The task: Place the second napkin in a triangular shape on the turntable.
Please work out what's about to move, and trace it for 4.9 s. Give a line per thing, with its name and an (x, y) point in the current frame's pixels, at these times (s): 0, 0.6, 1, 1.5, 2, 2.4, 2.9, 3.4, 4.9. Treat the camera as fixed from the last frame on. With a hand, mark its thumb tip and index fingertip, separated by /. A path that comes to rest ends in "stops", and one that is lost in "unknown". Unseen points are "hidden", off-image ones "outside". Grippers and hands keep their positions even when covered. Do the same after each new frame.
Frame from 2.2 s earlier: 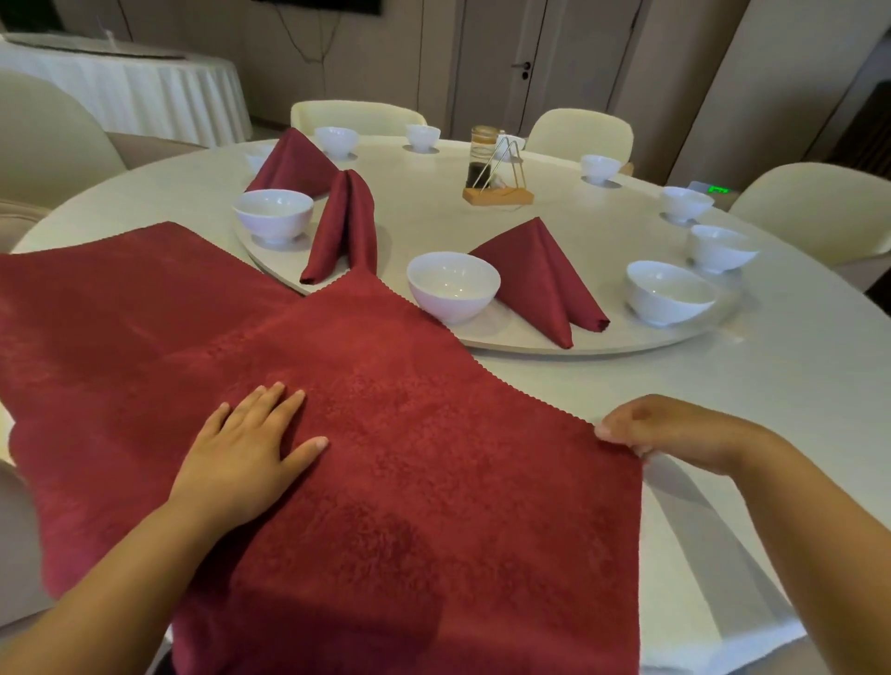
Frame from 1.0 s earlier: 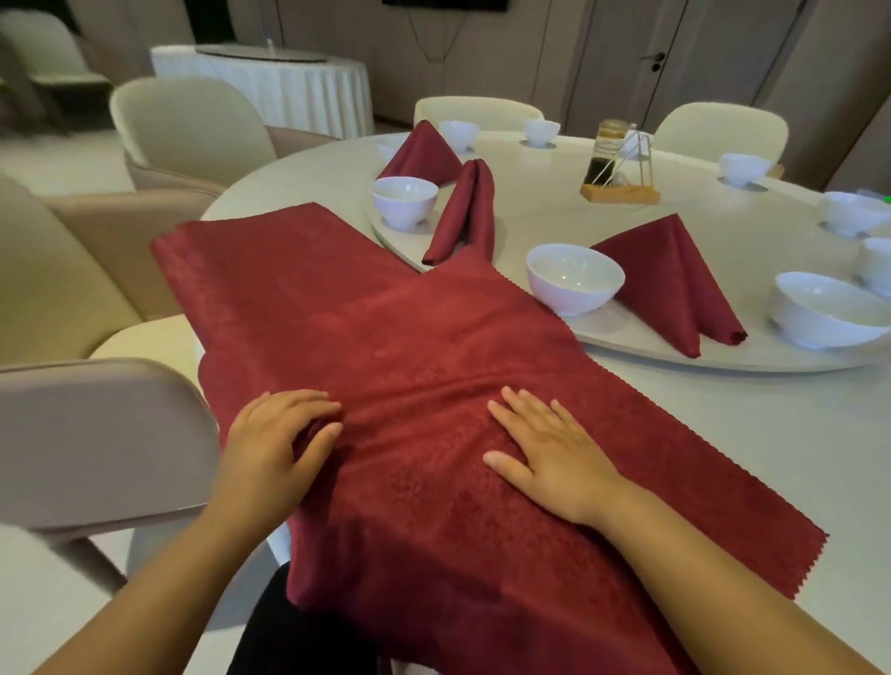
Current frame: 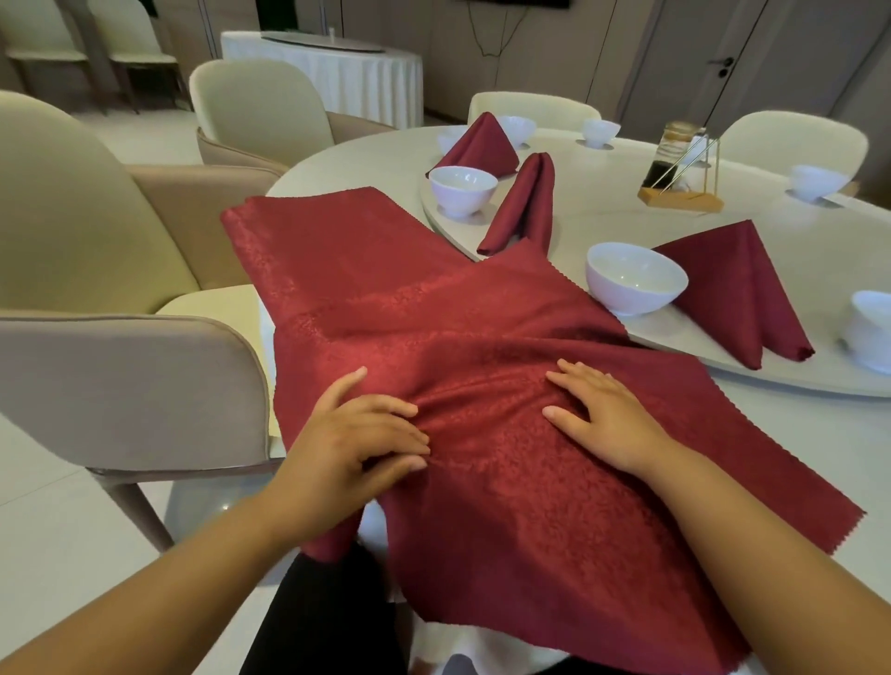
red cloth napkin: (515, 452) (524, 395) (526, 381) (519, 379) (507, 369) (482, 368) (489, 366) (496, 359) (563, 405)
left hand: (436, 446)/(434, 439) (466, 350)/(463, 344) (468, 370)/(488, 360) (420, 515)/(463, 411) (399, 384)/(385, 409) (385, 264)/(374, 268) (412, 289)/(396, 294) (504, 455)/(519, 409) (587, 486)/(588, 462)
right hand: (537, 404)/(536, 362) (493, 543)/(475, 462) (499, 463)/(485, 463) (590, 338)/(593, 377) (593, 305)/(577, 328) (557, 291)/(551, 311) (554, 298)/(551, 296) (577, 306)/(589, 295) (876, 538)/(877, 572)

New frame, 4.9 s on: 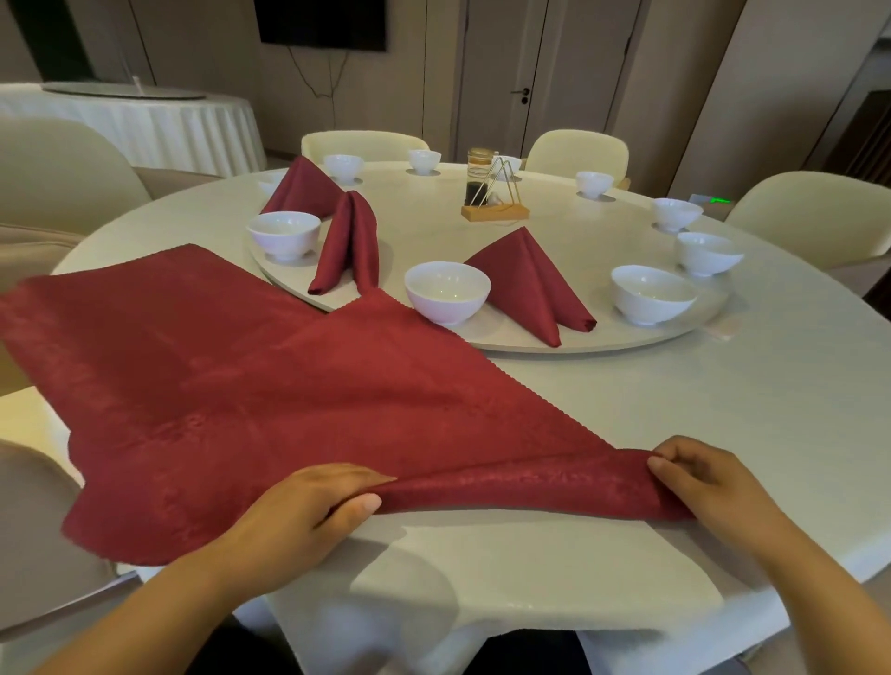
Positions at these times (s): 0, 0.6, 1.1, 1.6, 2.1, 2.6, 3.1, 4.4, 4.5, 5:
red cloth napkin: (383, 425) (372, 448) (368, 433) (383, 425) (378, 404) (392, 412) (396, 415) (359, 417) (357, 415) (344, 412)
left hand: (384, 499)/(411, 471) (292, 386)/(281, 353) (304, 335)/(301, 310) (317, 330)/(313, 311) (407, 462)/(413, 393) (402, 457)/(386, 439) (403, 451)/(389, 431) (20, 454)/(45, 449) (28, 460)/(64, 470) outside
right hand: (641, 457)/(645, 484) (611, 472)/(629, 507) (614, 444)/(629, 472) (615, 447)/(626, 467) (614, 446)/(624, 459) (486, 460)/(499, 440) (670, 485)/(667, 486) (394, 414)/(395, 376) stops

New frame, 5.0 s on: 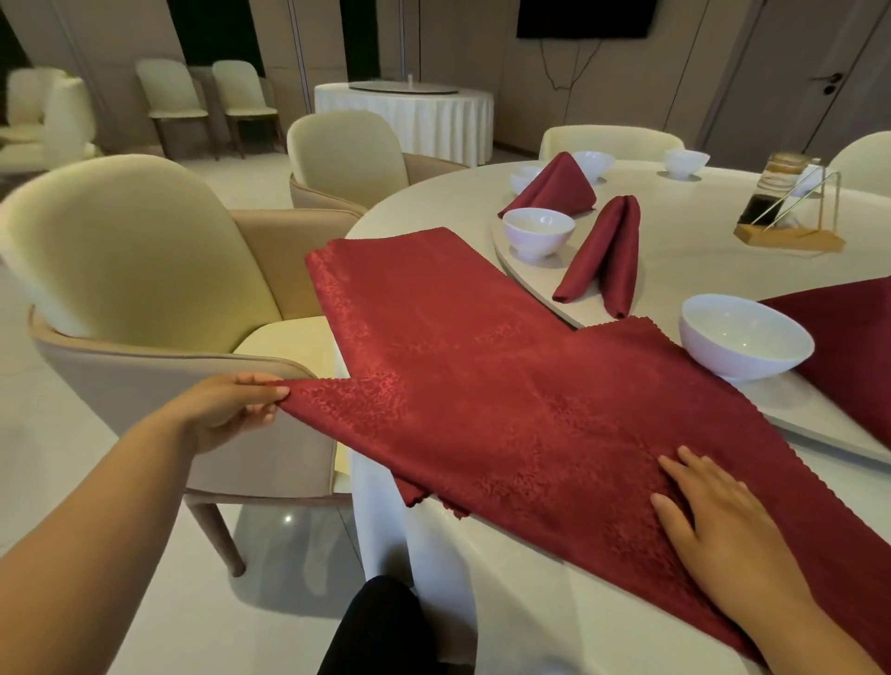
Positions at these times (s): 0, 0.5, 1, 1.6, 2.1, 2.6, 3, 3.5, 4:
red cloth napkin: (592, 452) (590, 455) (594, 461) (595, 453) (605, 465) (617, 472) (614, 473) (611, 466) (596, 473)
left hand: (286, 397)/(288, 393) (299, 387)/(303, 395) (312, 400)/(264, 378) (276, 392)/(294, 379) (277, 390)/(265, 362) (283, 389)/(279, 365) (306, 393)/(305, 387) (309, 394)/(314, 399) (260, 404)/(259, 414)
right hand: (648, 480)/(650, 433) (650, 478)/(653, 432) (651, 479)/(653, 433) (661, 490)/(667, 449) (431, 494)/(460, 430) outside/(739, 534) outside/(735, 539) outside/(729, 522) (621, 616)/(606, 598)

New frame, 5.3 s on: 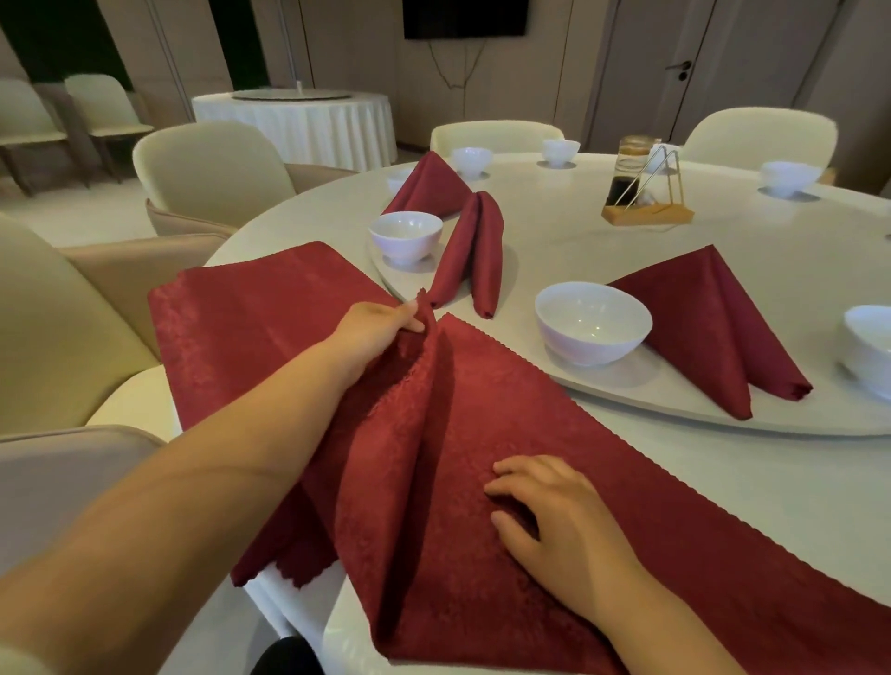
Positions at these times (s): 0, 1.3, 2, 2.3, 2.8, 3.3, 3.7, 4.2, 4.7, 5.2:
red cloth napkin: (480, 487) (454, 491) (461, 474) (459, 477) (452, 485) (475, 494) (487, 500) (491, 509) (454, 510) (424, 452)
left hand: (421, 301)/(427, 329) (395, 509)/(376, 500) (332, 414)/(324, 387) (387, 561)/(404, 566) (436, 626)/(411, 562) (435, 623)/(403, 559) (440, 622)/(408, 563) outside/(453, 630) (448, 554)/(444, 519) (412, 510)/(420, 448)
right hand: (491, 515)/(476, 507) (433, 528)/(431, 462) (440, 577)/(400, 486) (458, 562)/(401, 483) (447, 543)/(419, 462) (568, 548)/(576, 474) (870, 587)/(871, 535) outside (693, 321)/(672, 308) (457, 317)/(451, 304)

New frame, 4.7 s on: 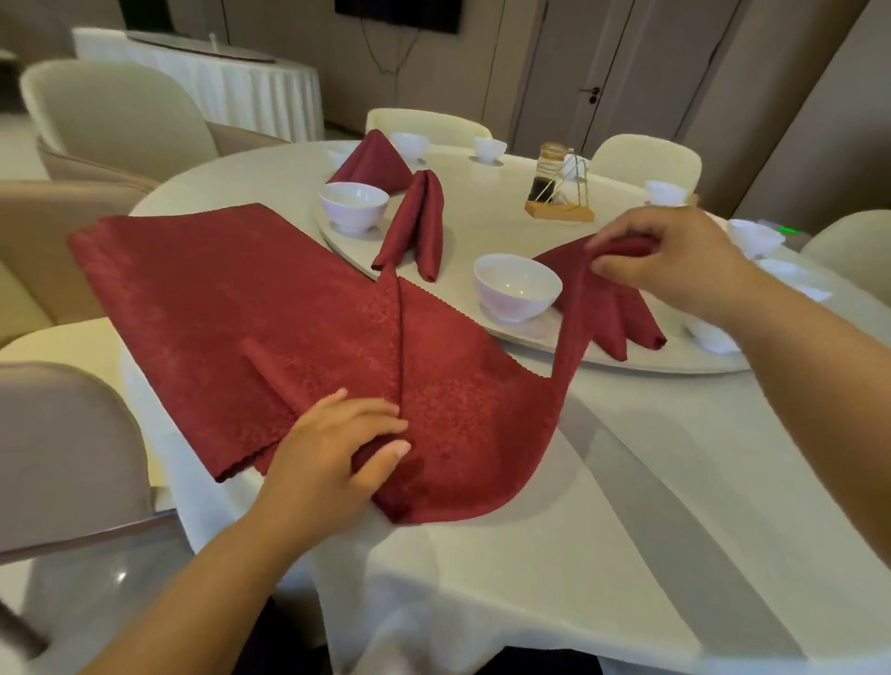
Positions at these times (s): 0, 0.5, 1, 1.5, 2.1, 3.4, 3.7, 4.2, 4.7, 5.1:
red cloth napkin: (418, 404) (383, 379) (380, 375) (377, 370) (387, 375) (390, 383) (394, 377) (394, 368) (421, 385) (400, 416)
left hand: (416, 429)/(405, 422) (387, 400)/(386, 366) (408, 461)/(412, 416) (407, 463)/(406, 437) (412, 470)/(404, 446) (392, 492)/(405, 456) (344, 491)/(374, 438) (351, 453)/(387, 446) (403, 351)/(364, 386) (406, 132)/(426, 184)
right hand: (589, 267)/(576, 254) (408, 275)/(402, 265) (415, 276)/(410, 258) (417, 268)/(415, 244) (479, 372)/(476, 358) (497, 370)/(494, 340) (450, 450)/(443, 445) (434, 449)/(426, 463) (455, 334)/(427, 335) (503, 147)/(500, 183)

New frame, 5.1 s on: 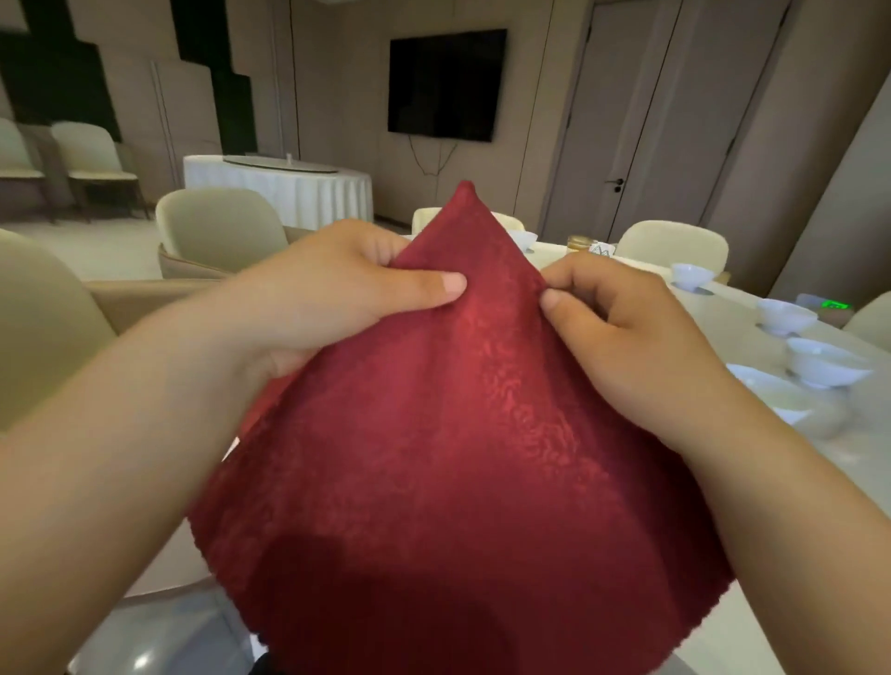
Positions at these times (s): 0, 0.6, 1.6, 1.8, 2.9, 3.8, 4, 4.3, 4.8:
red cloth napkin: (459, 466) (476, 532) (473, 531) (471, 532) (484, 520) (488, 549) (491, 554) (497, 556) (494, 563)
left hand: (468, 295)/(477, 315) (471, 418)/(457, 423) (466, 419)/(474, 397) (466, 417)/(475, 395) (366, 469)/(365, 455) (350, 484)/(382, 481) (354, 475)/(378, 471) (469, 569)/(503, 484) (498, 563)/(499, 525)
right hand: (526, 286)/(524, 314) (508, 416)/(499, 416) (553, 471)/(544, 440) (573, 482)/(565, 454) (585, 490)/(581, 480) (610, 499)/(590, 506) (605, 501)/(587, 499) (603, 508)/(582, 480) (544, 577)/(513, 532)

